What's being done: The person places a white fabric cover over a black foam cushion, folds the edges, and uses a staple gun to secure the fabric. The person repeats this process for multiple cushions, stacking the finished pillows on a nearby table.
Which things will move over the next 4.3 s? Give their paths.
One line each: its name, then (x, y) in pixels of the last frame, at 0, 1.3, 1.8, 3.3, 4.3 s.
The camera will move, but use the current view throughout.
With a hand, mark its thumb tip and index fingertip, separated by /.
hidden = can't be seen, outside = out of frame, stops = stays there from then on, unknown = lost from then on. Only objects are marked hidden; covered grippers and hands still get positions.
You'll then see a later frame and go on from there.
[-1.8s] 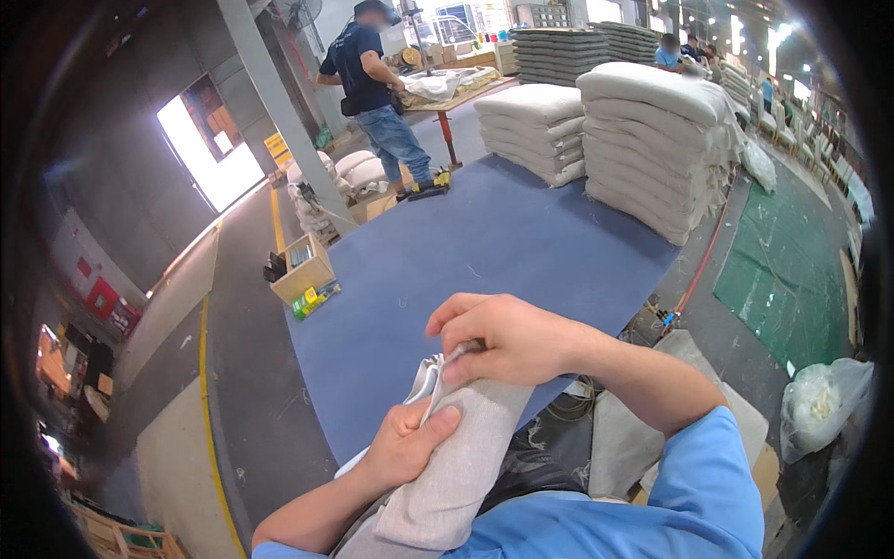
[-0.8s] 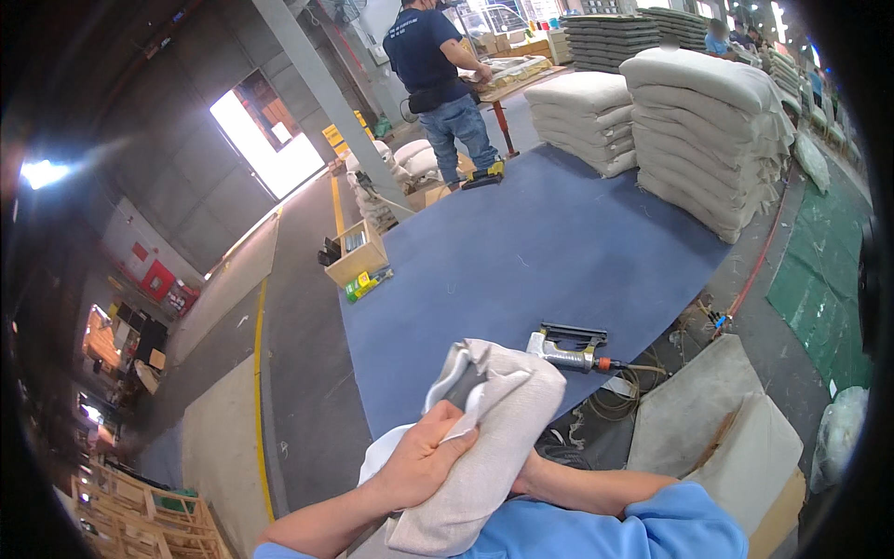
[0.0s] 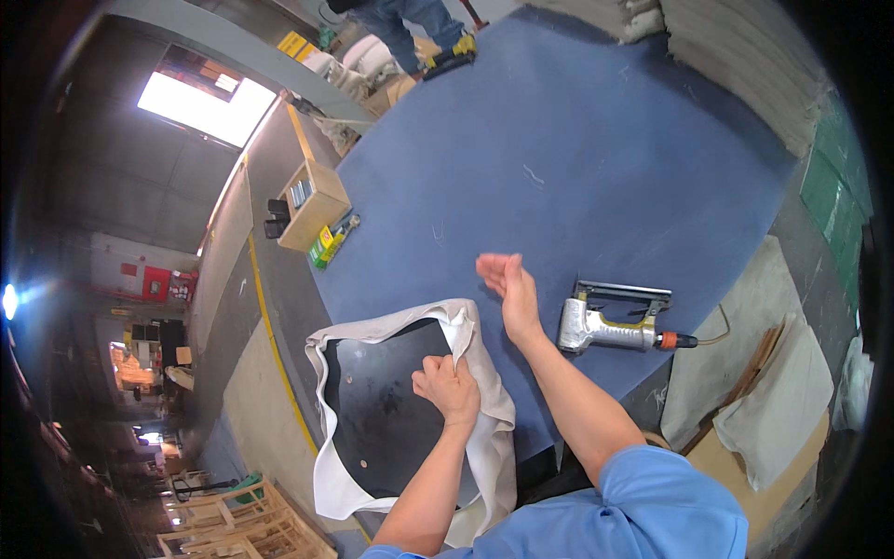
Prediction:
silver pneumatic staple gun: (612, 321) (612, 321) (607, 307) (553, 268) (592, 277)
left hand: (461, 358)/(459, 364) (460, 351)/(460, 363) (467, 342)/(468, 354) (459, 342)/(463, 350) (390, 472)/(390, 476)
right hand: (511, 255)/(481, 263) (470, 394)/(479, 356) (612, 330)/(601, 306) (550, 304)/(512, 263) (436, 333)/(430, 312)

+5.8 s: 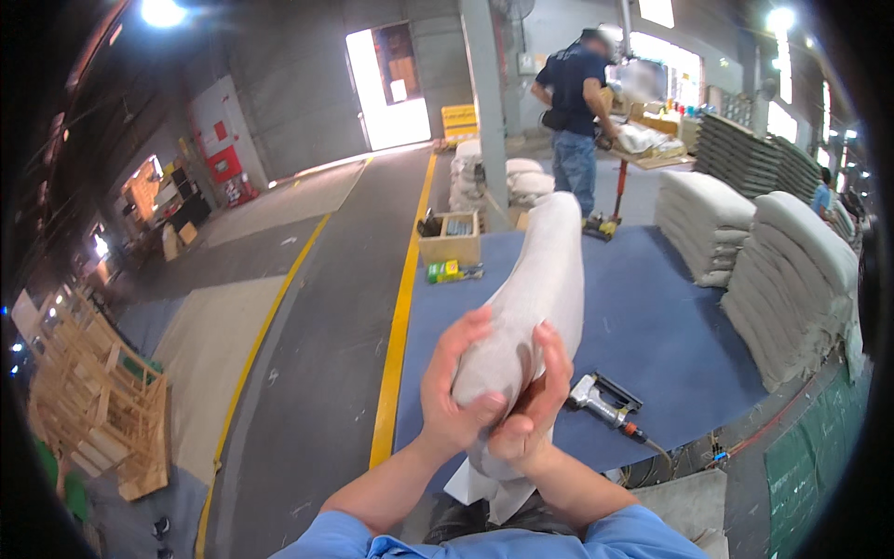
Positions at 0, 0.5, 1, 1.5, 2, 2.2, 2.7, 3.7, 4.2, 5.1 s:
black cushion with white fabric cover: (528, 328) (550, 384) (440, 384) (435, 378) (471, 374) (444, 375) (445, 372) (479, 348) (466, 358) (445, 374)
left hand: (484, 396)/(485, 331) (439, 509)/(414, 459) (239, 399)/(269, 367) (256, 408)/(278, 374) (330, 429)/(337, 398) (452, 412)/(415, 335) (475, 363)/(434, 298) (353, 363)/(339, 318) unknown
right hand: (526, 427)/(549, 343) (678, 230)/(621, 228) (635, 337)/(545, 320) (584, 376)/(559, 301) (585, 215)/(571, 215) (540, 215)/(536, 217) (527, 225)/(515, 222) (551, 469)/(555, 448) outside (554, 381)/(530, 381)

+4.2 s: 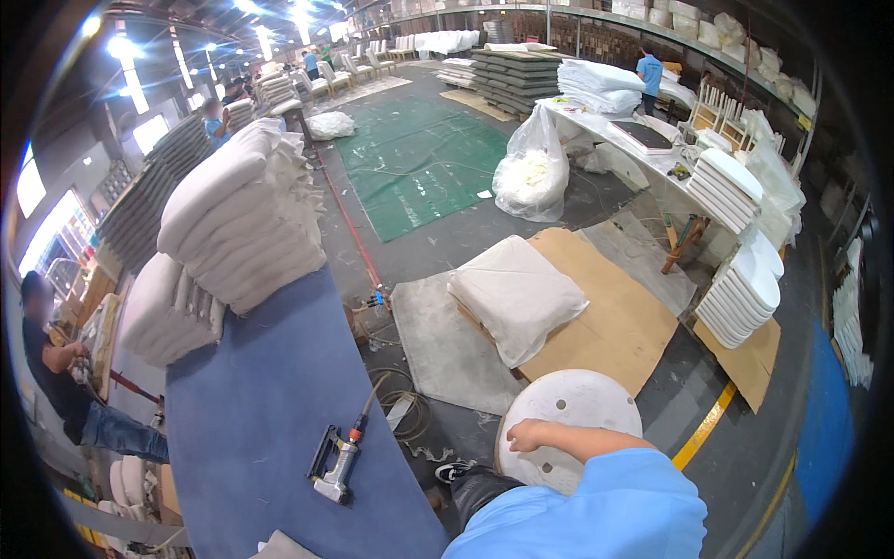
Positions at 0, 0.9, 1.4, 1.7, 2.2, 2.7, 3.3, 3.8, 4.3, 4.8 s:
black cushion with white fabric cover: outside outside outside outside outside outside outside (84, 353) (130, 262) (147, 292)
right hand: (510, 451)/(508, 440) (311, 526)/(317, 538) outside (229, 556)/(221, 546) outside (399, 542)/(413, 536) (326, 483)/(318, 481) (185, 305)/(175, 321) (141, 264)/(159, 259) (208, 318)/(217, 311)

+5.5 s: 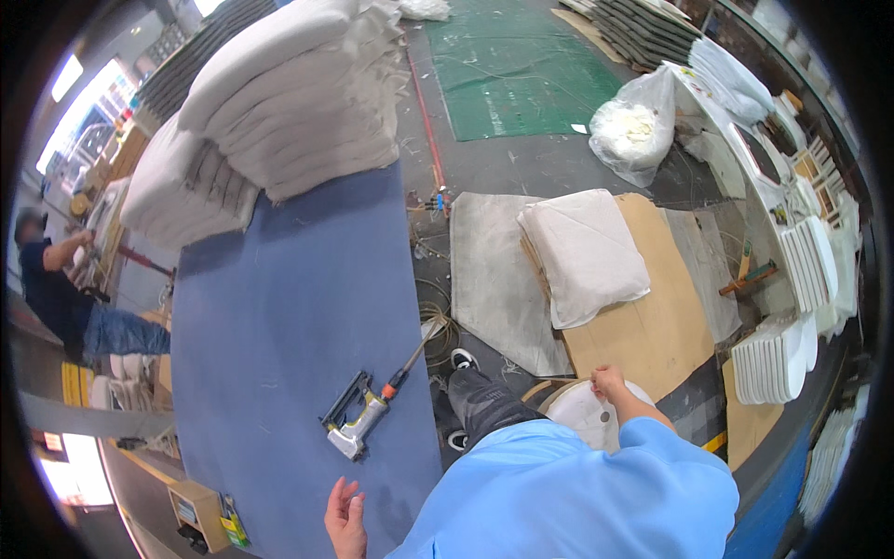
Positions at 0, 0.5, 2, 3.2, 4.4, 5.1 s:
cushion with loose white fabric cover: (587, 256) (587, 256) (579, 253) (622, 277) (314, 182) (307, 466)
left hand: (356, 499)/(338, 479) (390, 330)/(383, 300) (388, 209)/(354, 192) (399, 213)/(367, 193) (312, 324)/(324, 292) (331, 552)/(334, 525)
right hand: (586, 372)/(586, 369) (546, 318)/(548, 312) (554, 225)/(541, 219) (645, 235)/(634, 230) (583, 43)/(579, 38) (335, 359)/(332, 355)

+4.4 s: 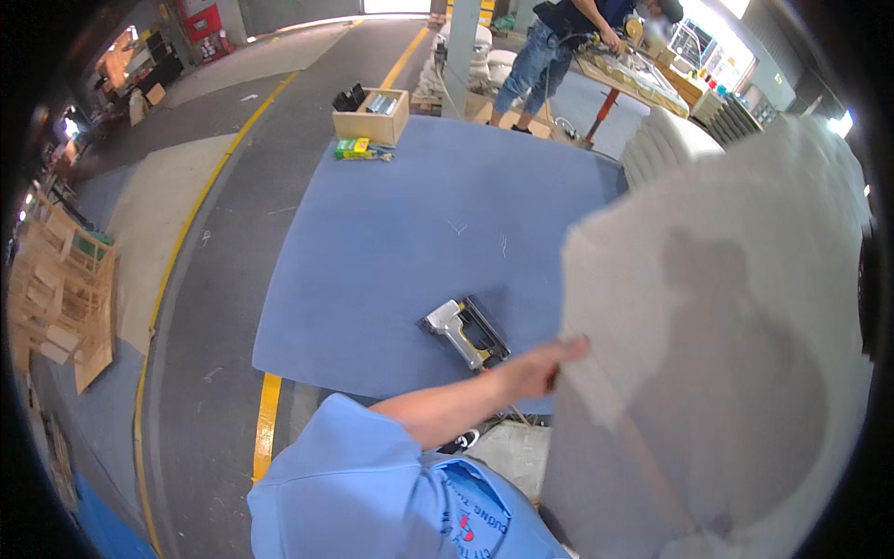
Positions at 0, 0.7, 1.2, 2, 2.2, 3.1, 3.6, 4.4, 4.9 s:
silver pneumatic staple gun: (465, 333) hidden hidden (552, 389) (563, 393) stops
cushion with loose white fabric cover: (698, 363) (415, 264) (416, 244) (430, 265) (423, 269) (402, 265) (386, 270) (389, 253) (385, 241)
left hand: (585, 339)/(599, 345) (316, 261)/(342, 271) (305, 258)/(324, 267) (296, 271)/(313, 279) (304, 291)/(315, 305) (281, 309)/(284, 311) (289, 359)/(290, 366) (289, 283)/(296, 284) (303, 219)/(307, 226)
right hand: outside (523, 330)/(522, 323) (481, 370)/(493, 344) (534, 408)/(547, 400) (539, 349)/(544, 347) (517, 363)/(522, 368) (520, 375)/(526, 380) (522, 312)/(523, 314) (521, 243)/(519, 248)

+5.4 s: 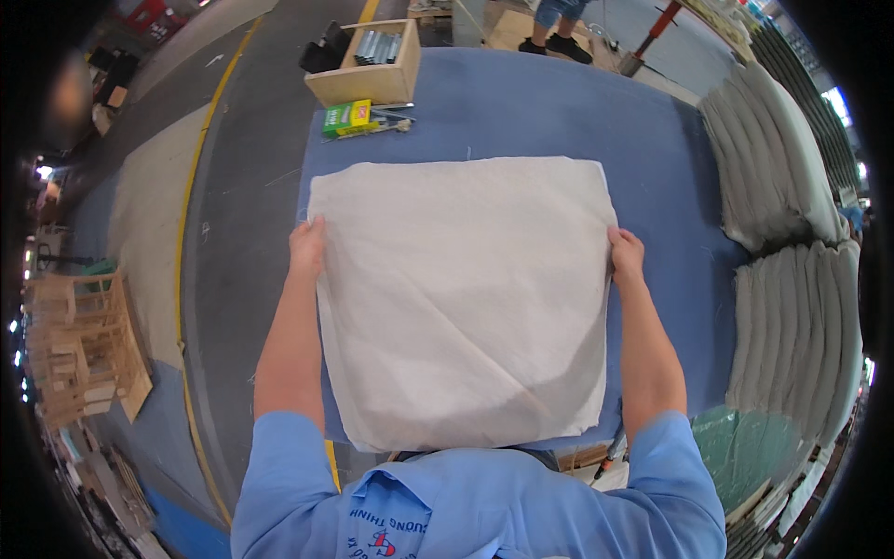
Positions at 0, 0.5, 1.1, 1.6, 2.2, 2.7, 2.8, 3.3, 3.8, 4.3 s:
cushion with loose white fabric cover: (464, 300) (472, 300) (476, 306) (478, 311) (484, 358) (487, 361) (490, 358) (482, 358) (474, 346) (476, 347)
left hand: (326, 208)/(326, 212) (331, 344)/(336, 340) (335, 404)/(338, 405) (341, 387)/(353, 381) (358, 436)/(362, 426) (372, 466)/(378, 446) (386, 475)/(384, 453) (411, 471)/(411, 461) (396, 454)/(391, 450) (356, 441)/(348, 432)
right hand: (608, 226)/(605, 229) (592, 359)/(589, 364) (562, 417)/(560, 424) (593, 364)/(592, 359) (591, 413)/(580, 411) (574, 444)/(571, 446) (571, 442)/(570, 443) (573, 450)/(571, 449) (569, 429)/(572, 430) (587, 419)/(581, 412)

